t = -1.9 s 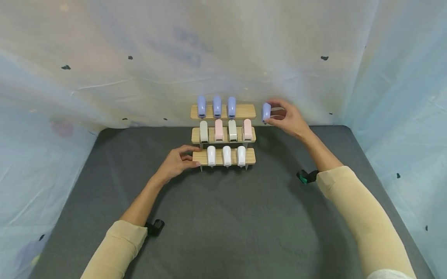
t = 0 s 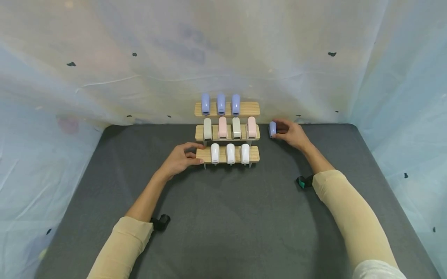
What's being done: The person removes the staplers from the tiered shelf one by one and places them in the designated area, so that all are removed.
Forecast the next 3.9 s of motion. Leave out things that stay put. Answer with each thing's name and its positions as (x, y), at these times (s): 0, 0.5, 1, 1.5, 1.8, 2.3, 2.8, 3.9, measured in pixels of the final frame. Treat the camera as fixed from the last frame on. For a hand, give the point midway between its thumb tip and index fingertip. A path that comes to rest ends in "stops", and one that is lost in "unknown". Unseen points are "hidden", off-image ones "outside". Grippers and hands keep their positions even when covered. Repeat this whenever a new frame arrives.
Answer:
right hand: (269, 128) (271, 128) (272, 126) (274, 120) (273, 117) (268, 111) (258, 106) (241, 101)

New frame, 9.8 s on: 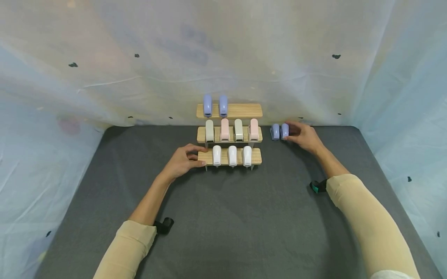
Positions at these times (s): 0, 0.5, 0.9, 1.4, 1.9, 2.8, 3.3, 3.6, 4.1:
right hand: (281, 130) (280, 130) (280, 130) (283, 128) (284, 122) (274, 110) (265, 107) (258, 106) (245, 104)

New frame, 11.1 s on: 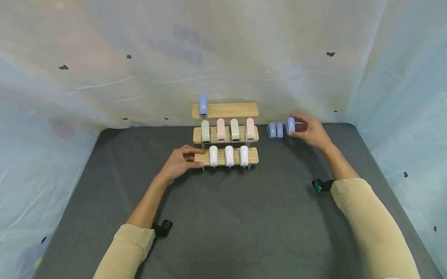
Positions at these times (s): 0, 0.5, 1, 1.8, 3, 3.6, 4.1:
right hand: (287, 125) (286, 129) (283, 130) (283, 129) (280, 119) (270, 112) (259, 108)

